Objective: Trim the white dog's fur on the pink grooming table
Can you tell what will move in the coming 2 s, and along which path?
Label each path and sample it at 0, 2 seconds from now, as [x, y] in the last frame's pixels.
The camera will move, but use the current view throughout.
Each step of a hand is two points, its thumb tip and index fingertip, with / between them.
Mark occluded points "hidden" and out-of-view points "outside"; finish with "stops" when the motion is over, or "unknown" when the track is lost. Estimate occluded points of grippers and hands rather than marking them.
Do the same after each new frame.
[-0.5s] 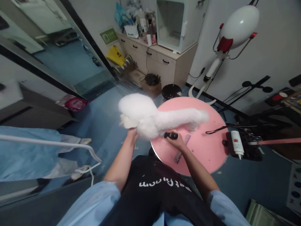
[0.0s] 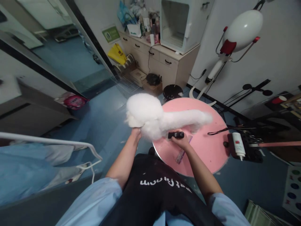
black electric clipper: [176, 135] [141, 137]
fluffy white dog: [160, 119] [156, 114]
left hand: [144, 118]/[141, 116] [139, 106]/[144, 107]
right hand: [171, 137]/[172, 132] [140, 139]/[139, 132]

